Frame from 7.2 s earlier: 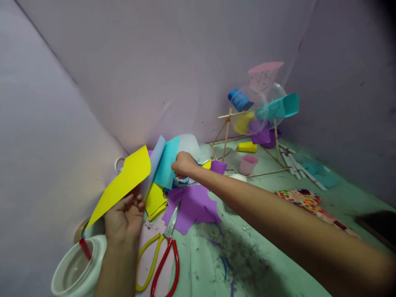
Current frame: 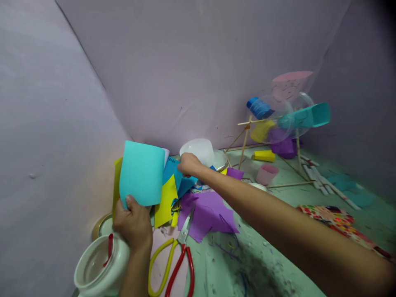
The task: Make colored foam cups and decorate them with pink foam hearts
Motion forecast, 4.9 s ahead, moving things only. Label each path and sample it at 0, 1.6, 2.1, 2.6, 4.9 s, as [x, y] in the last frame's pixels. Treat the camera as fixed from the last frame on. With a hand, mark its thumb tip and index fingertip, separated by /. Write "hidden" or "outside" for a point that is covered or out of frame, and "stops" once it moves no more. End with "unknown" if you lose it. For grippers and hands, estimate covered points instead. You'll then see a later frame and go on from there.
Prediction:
light turquoise sheet: [142, 173] [167, 164] [174, 164] stops
blue folded card with writing: [176, 176] [304, 261] [270, 285] outside [239, 292]
left hand: [129, 198]/[136, 203] [194, 178]/[185, 161] unknown
right hand: [178, 163]/[181, 162] [359, 272]/[327, 258] outside/[311, 290] outside outside

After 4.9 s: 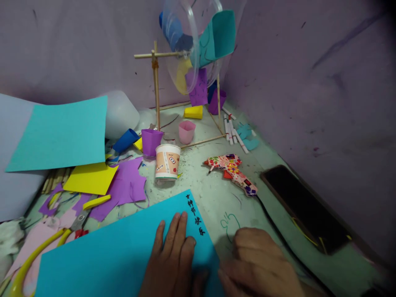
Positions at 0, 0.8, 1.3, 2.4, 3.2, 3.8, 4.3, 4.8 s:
blue folded card with writing: [127, 260] [121, 291] [121, 291] [121, 291] [121, 291] [121, 291] [121, 291] outside
left hand: [200, 261]/[191, 246] [188, 254]/[194, 238] [174, 241]/[176, 212] [189, 250]/[196, 219] [189, 247]/[190, 214] [190, 248]/[190, 214] [192, 249]/[189, 214] [153, 225]/[152, 204]
right hand: [218, 262]/[222, 264] [218, 272]/[217, 279] outside/[167, 296] outside [236, 217]/[226, 210] [242, 212]/[232, 204] [242, 210]/[231, 203] [246, 213]/[236, 205]

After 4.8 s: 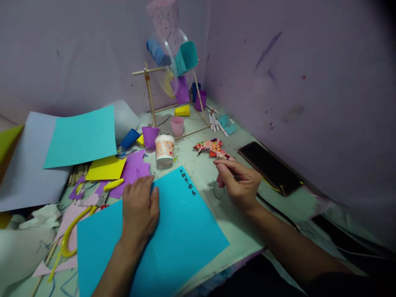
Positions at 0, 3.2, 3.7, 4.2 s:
blue folded card with writing: [147, 239] [190, 222] [185, 223] [188, 220]
left hand: [157, 189]/[155, 178] [109, 218]/[114, 199] [117, 210]/[115, 196] [140, 230]/[147, 227]
right hand: [217, 166]/[211, 163] [234, 203]/[238, 200] [204, 267]/[193, 261] [166, 279]/[162, 277]

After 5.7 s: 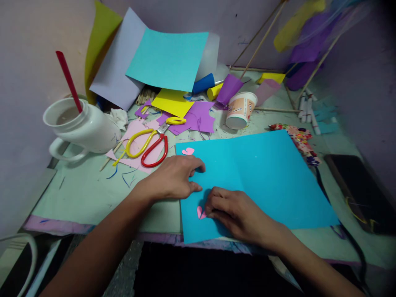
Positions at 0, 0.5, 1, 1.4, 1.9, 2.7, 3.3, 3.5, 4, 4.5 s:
small pink foam heart: [202, 213] [210, 218] [243, 170] [242, 168] [228, 151] [261, 132] [261, 142] [261, 145] [247, 149] [249, 148]
left hand: [199, 188]/[203, 173] [199, 190]/[202, 173] [240, 178]/[231, 189] [239, 171]/[227, 178] [226, 153]/[218, 162] [263, 138]/[248, 150] [263, 153]/[244, 165] [257, 154]/[246, 163] [247, 154]/[239, 165] [248, 153]/[238, 165]
right hand: [210, 212]/[203, 217] [216, 218]/[214, 224] [240, 168]/[237, 156] [236, 170]/[237, 153] [256, 200]/[244, 176] unknown

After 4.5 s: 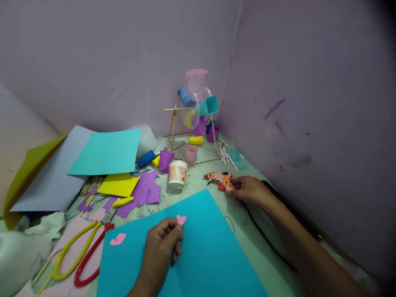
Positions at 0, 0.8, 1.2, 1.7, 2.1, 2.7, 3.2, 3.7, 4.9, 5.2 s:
small pink foam heart: [181, 219] [179, 219] [171, 216] [169, 219] [170, 220] [171, 221] [171, 220] stops
floral patterned glue gun: [223, 181] [225, 186] [211, 213] [204, 223] [203, 223] [204, 223] [204, 222] [205, 221] stops
left hand: [183, 223]/[180, 238] [181, 222]/[179, 237] [174, 221]/[171, 231] [172, 223]/[170, 234] [173, 225]/[173, 236] [173, 228]/[175, 237] [173, 225]/[173, 236] [173, 224]/[173, 236] stops
right hand: [227, 191]/[228, 188] [229, 205]/[220, 197] [219, 233]/[206, 209] [212, 242]/[199, 225] [211, 243]/[199, 229] [211, 243]/[199, 231] [212, 241]/[200, 232] [213, 239]/[202, 231] [211, 240]/[202, 232] [212, 238]/[202, 226]

